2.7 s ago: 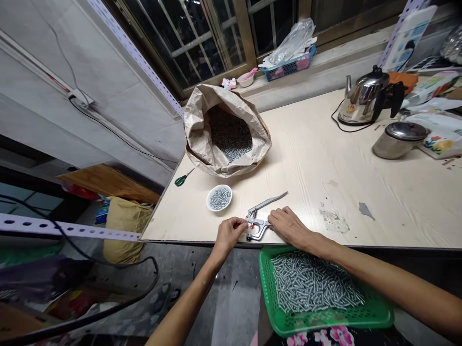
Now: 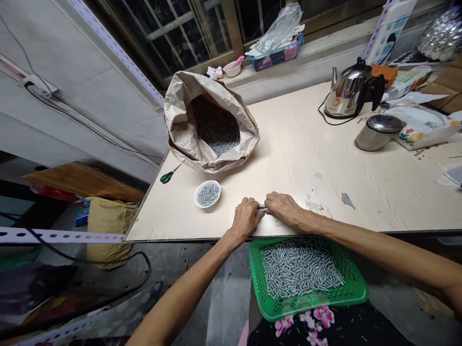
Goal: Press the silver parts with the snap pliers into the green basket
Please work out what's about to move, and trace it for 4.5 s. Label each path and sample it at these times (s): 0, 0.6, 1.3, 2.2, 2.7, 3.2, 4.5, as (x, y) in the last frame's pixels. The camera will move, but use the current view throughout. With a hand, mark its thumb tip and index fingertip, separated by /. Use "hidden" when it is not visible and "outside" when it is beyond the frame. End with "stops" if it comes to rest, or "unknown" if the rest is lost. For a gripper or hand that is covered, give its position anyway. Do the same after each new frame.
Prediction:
silver snap pliers: (262, 209) (253, 216) (249, 214) (256, 193) (255, 196) (255, 198) (249, 207)
left hand: (262, 213)/(259, 212) (242, 213)/(237, 220) (240, 227)/(236, 229) (246, 215)/(248, 215) (214, 206)/(217, 206) (201, 203)/(204, 205) (242, 214)/(241, 218)
right hand: (267, 209)/(269, 210) (267, 218)/(261, 206) (262, 210)/(263, 213) (269, 194)/(269, 197) (269, 196)/(269, 199) (267, 198)/(267, 202) (264, 203)/(263, 208)

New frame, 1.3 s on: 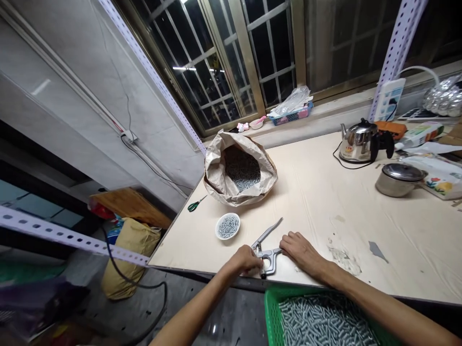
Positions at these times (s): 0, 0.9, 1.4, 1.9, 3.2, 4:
silver snap pliers: (269, 252) (276, 230) (275, 232) (275, 235) (269, 243) (271, 251)
left hand: (260, 265)/(256, 266) (266, 252)/(267, 253) (236, 237)/(238, 238) (224, 233)/(227, 235) (262, 251)/(261, 255) (268, 265)/(258, 267)
right hand: (283, 249)/(284, 253) (290, 232)/(290, 236) (290, 234)/(290, 238) (288, 236)/(288, 241) (284, 241)/(283, 247) (283, 247)/(286, 252)

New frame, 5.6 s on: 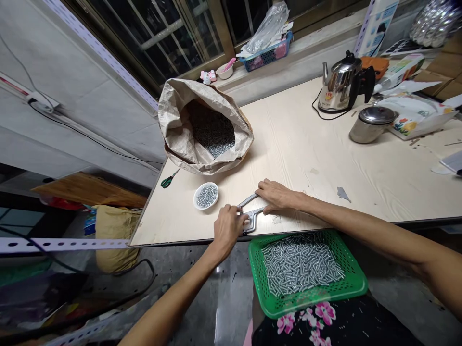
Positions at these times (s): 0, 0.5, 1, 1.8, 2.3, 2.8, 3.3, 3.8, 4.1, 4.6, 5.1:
silver snap pliers: (251, 211) (262, 205) (249, 211) (253, 198) (251, 194) (255, 203) (254, 208) stops
left hand: (248, 216)/(244, 212) (263, 208)/(261, 204) (235, 202)/(235, 203) (240, 223)/(244, 223) (280, 213)/(273, 197) (248, 202)/(248, 194) (210, 190)/(212, 191) (212, 190)/(213, 190) (209, 189)/(211, 190) (245, 211)/(244, 215) (249, 214)/(245, 220)
right hand: (264, 213)/(261, 199) (266, 206)/(266, 203) (264, 210)/(259, 204) (265, 197)/(266, 199) (267, 183)/(261, 181) (262, 179)/(263, 185) (261, 184)/(260, 188) (261, 183)/(260, 187) (261, 183)/(260, 186) (265, 205)/(267, 207) (265, 204)/(266, 207)

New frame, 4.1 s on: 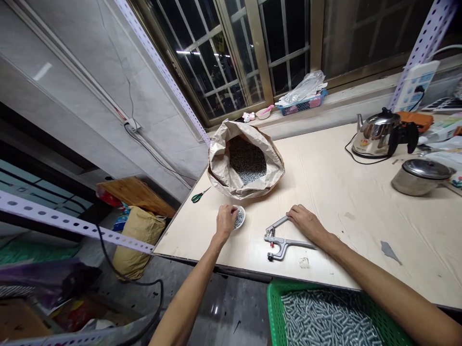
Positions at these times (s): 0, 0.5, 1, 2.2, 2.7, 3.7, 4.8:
silver snap pliers: (280, 240) (280, 240) (278, 239) (281, 240) (293, 237) (277, 242) (277, 240)
left hand: (237, 211)/(238, 212) (271, 242)/(268, 247) (274, 246)/(269, 253) (283, 246)/(278, 234) (293, 242)/(292, 235) (271, 251)/(265, 256) (231, 219)/(234, 220)
right hand: (289, 215)/(287, 218) (292, 240)/(293, 243) (292, 239)/(292, 243) (293, 249)/(288, 229) (297, 240)/(299, 236) (292, 239)/(293, 242) (292, 240)/(293, 244)

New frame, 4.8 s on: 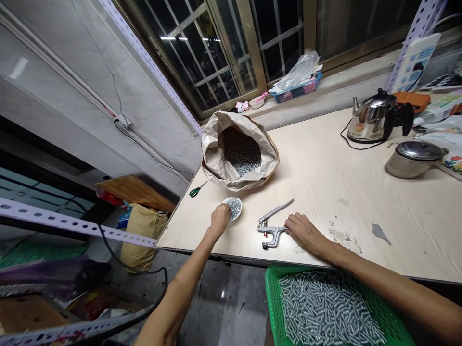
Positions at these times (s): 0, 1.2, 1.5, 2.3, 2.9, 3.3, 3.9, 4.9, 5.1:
silver snap pliers: (273, 229) (272, 230) (272, 231) (274, 232) (274, 233) (284, 230) (285, 225) (271, 237) (269, 231)
left hand: (229, 211)/(231, 212) (265, 238)/(265, 240) (265, 239)/(265, 241) (273, 243)/(267, 247) (270, 244)/(266, 250) (289, 239)/(287, 218) (286, 232)/(284, 220) (264, 243)/(260, 249) (258, 239)/(255, 243)
right hand: (287, 228)/(288, 231) (288, 228)/(289, 232) (289, 228)/(288, 233) (288, 229)/(291, 232) (291, 239)/(282, 215) (292, 238)/(286, 219) (291, 230)/(290, 221) (287, 237)/(289, 237) (286, 229)/(288, 230)

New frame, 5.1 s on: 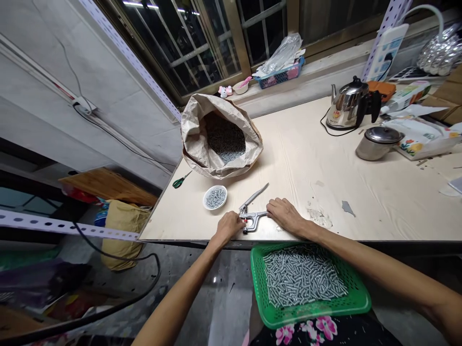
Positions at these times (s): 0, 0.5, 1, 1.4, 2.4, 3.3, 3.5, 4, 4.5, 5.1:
small white bowl of silver parts: (214, 198) (214, 198) (214, 200) (211, 220) stops
left hand: (242, 224)/(240, 227) (234, 213)/(236, 214) (204, 206)/(207, 208) (199, 220)/(199, 216) (235, 219)/(236, 223) (248, 217)/(248, 219) (249, 216)/(249, 218) (252, 221)/(247, 230) (251, 222)/(247, 228) (249, 221)/(249, 224)

